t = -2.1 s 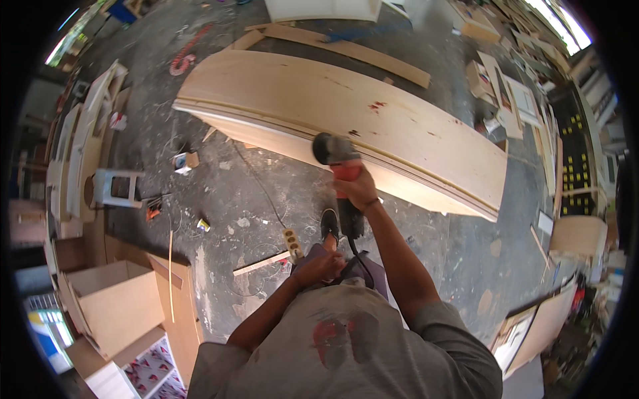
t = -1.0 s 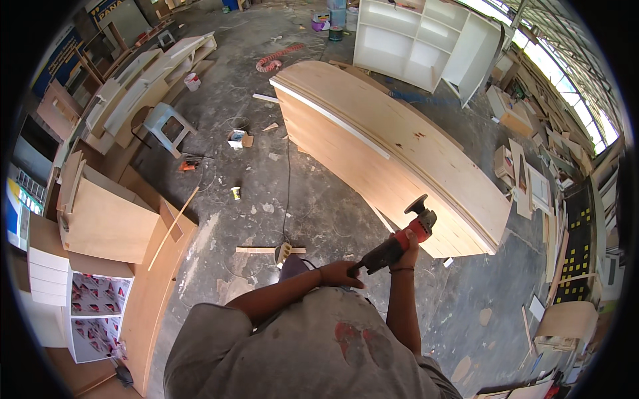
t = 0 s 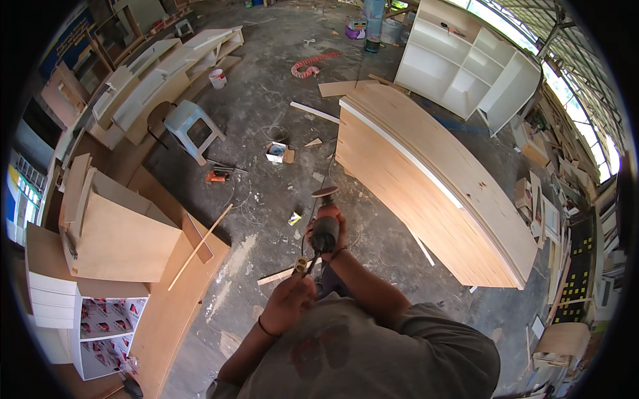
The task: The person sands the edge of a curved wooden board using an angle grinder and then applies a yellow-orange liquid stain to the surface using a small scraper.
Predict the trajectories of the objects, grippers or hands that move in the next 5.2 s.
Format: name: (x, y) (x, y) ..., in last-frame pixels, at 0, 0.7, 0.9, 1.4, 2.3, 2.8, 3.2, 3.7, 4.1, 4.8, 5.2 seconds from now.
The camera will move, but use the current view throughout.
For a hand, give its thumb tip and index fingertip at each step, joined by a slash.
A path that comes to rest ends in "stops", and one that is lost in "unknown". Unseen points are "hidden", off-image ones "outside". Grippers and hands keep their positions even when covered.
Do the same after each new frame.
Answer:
red and black angle grinder: (326, 223) (227, 157) (216, 162) (227, 174) (212, 170) (204, 174) (201, 183) (206, 197) (211, 198) (234, 208) (236, 212)
yellowish power strip: (300, 267) (292, 231) (299, 241) (268, 215) (251, 220) (236, 217) (234, 226) (238, 227) (242, 236) (238, 234) (226, 232)
left hand: (308, 278)/(308, 295) (200, 144)/(203, 153) (197, 144)/(198, 147) (192, 154)/(190, 159) (187, 154)/(186, 156) (183, 163)/(183, 164) (184, 176)/(184, 177) (184, 188)/(185, 188) (186, 200)/(188, 200) (218, 224)/(216, 220) (215, 223)/(213, 212)
right hand: (342, 214)/(318, 219) (253, 211)/(258, 221) (237, 211)/(242, 214) (226, 198)/(231, 198) (247, 223)/(256, 226) (308, 252)/(310, 256) (302, 246)/(304, 249) (304, 246)/(306, 249) (302, 246)/(306, 249) (304, 258)/(310, 261) (315, 275)/(319, 278)

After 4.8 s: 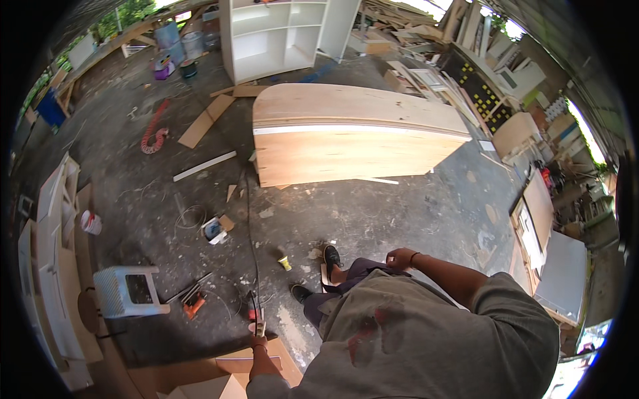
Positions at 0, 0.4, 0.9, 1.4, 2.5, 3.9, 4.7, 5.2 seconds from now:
yellowish power strip: (261, 321) (256, 331) hidden hidden hidden hidden hidden (257, 335)
left hand: (265, 334)/(256, 335) (266, 338)/(249, 334) (291, 254)/(274, 257) (314, 124)/(298, 120) (406, 136)/(397, 129) (437, 130)/(430, 132) (457, 129)/(454, 123) (320, 124)/(308, 125)
right hand: (386, 266)/(387, 263) (399, 266)/(400, 264) (417, 265)/(416, 267) (444, 243)/(442, 246) (426, 116)/(422, 110) (456, 130)/(456, 124) (476, 164)/(478, 165) (456, 155)/(453, 150)

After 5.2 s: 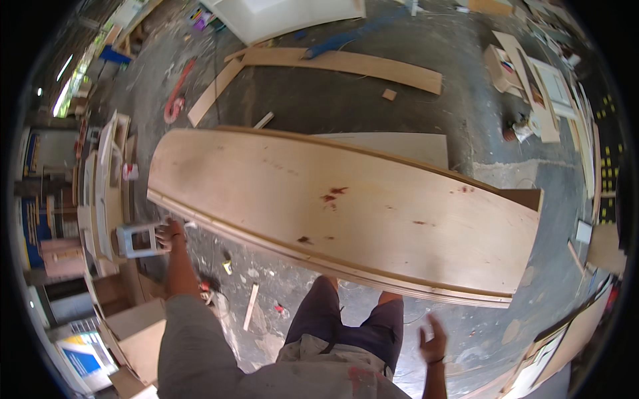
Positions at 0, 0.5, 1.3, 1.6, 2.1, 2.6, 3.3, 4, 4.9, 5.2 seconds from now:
left hand: (179, 215)/(167, 216) (267, 335)/(271, 331) (255, 341)/(265, 346) (227, 334)/(238, 340) (220, 325)/(233, 331) (216, 321)/(229, 326) (216, 319)/(230, 324) (214, 314)/(225, 315) (284, 361)/(291, 341) (295, 382)/(296, 360)
right hand: (421, 332)/(430, 317) (204, 264)/(193, 248) (287, 147)/(317, 138) (142, 190)/(143, 180) (183, 172)/(188, 165) (164, 169)/(169, 155) (174, 186)/(170, 170) (173, 189)/(169, 179) (217, 304)/(221, 303) (235, 327)/(239, 326)

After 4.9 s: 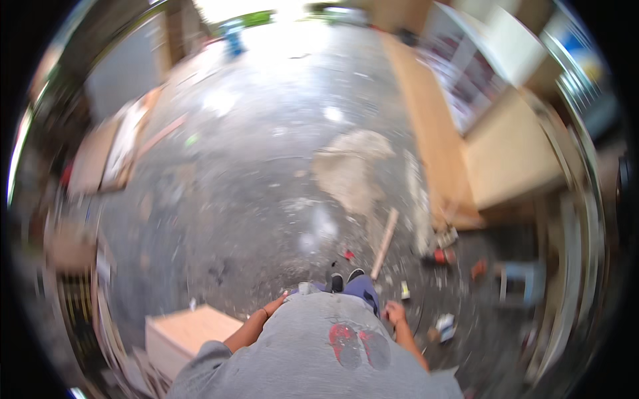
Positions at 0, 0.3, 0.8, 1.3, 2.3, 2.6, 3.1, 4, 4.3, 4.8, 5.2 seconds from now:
rag-wrapped bottle of orange liquid: (167, 365) (167, 365) (167, 365) (167, 365) (167, 365) (167, 365) (167, 365) (167, 363) (158, 364) (127, 390) outside
stained white scraper: (160, 368) (160, 368) (160, 368) (160, 368) (160, 368) (160, 368) (160, 368) (158, 361) (151, 364) (132, 398) outside
left hand: (287, 292)/(289, 301) (264, 284)/(277, 291) unknown
right hand: (386, 307)/(386, 302) (380, 264)/(377, 261) (296, 135)/(294, 134) (217, 184)/(217, 182) (114, 239)/(115, 240) (116, 280)/(119, 280) (138, 337)/(140, 335) (165, 353)/(165, 357) (155, 357)/(156, 361) (131, 387)/(134, 393) outside

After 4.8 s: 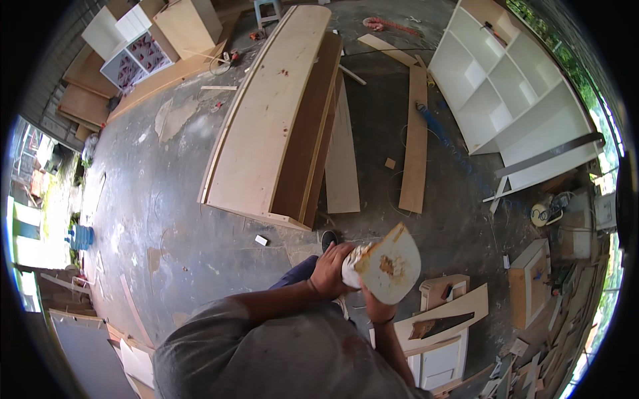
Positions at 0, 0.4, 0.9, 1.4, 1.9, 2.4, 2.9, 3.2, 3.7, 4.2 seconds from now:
rag-wrapped bottle of orange liquid: (354, 267) (323, 190) (278, 163) (232, 165) (223, 156) (206, 122) (192, 156) (186, 190) (200, 205) (223, 227)
stained white scraper: (389, 265) (345, 153) (330, 62) (398, 53) (391, 46) (353, 42) (179, 74) (212, 105) (204, 121) (241, 128)
left hand: (357, 287)/(353, 247) (335, 207)/(316, 166) (292, 185)/(267, 164) (242, 179)/(224, 183) (227, 168)/(210, 175) (215, 135)/(199, 129) (213, 171)/(184, 169) (209, 198)/(179, 204) (225, 210)/(193, 218) (249, 215)/(220, 239)
right hand: (365, 281)/(374, 265) (358, 180)/(365, 143) (342, 58)/(345, 66) (408, 55)/(402, 52) (402, 47)/(397, 45) (361, 43)/(359, 42) (212, 97)/(196, 99) (235, 105)/(225, 112) (226, 120)/(217, 126) (254, 145)/(256, 143)

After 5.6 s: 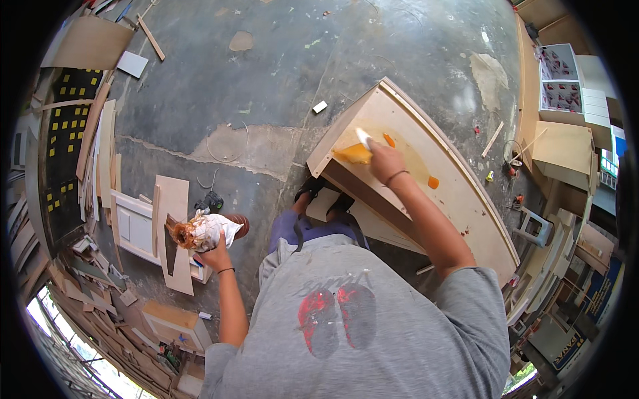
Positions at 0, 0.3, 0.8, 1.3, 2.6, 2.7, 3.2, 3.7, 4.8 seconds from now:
rag-wrapped bottle of orange liquid: (210, 231) (219, 234) (220, 230) (229, 239) (262, 263) (262, 266) (261, 265) (249, 269) (239, 266)
stained white scraper: (364, 140) (361, 154) (377, 171) (347, 191) (429, 233) (425, 242) (407, 228) (415, 190) (357, 165)
left hand: (220, 230)/(194, 236) (231, 234)/(207, 235) (233, 231)/(205, 233) (241, 239)/(212, 240) (271, 262)/(243, 266) (271, 265)/(243, 270) (272, 264)/(242, 270) (261, 268)/(232, 273) (251, 265)/(224, 269)
right hand: (373, 156)/(369, 143) (363, 171)/(361, 158) (371, 187)/(371, 173) (363, 203)/(355, 194) (423, 241)/(422, 229) (420, 253)/(418, 242) (414, 242)/(411, 230) (442, 201)/(418, 176) (355, 191)/(350, 163)

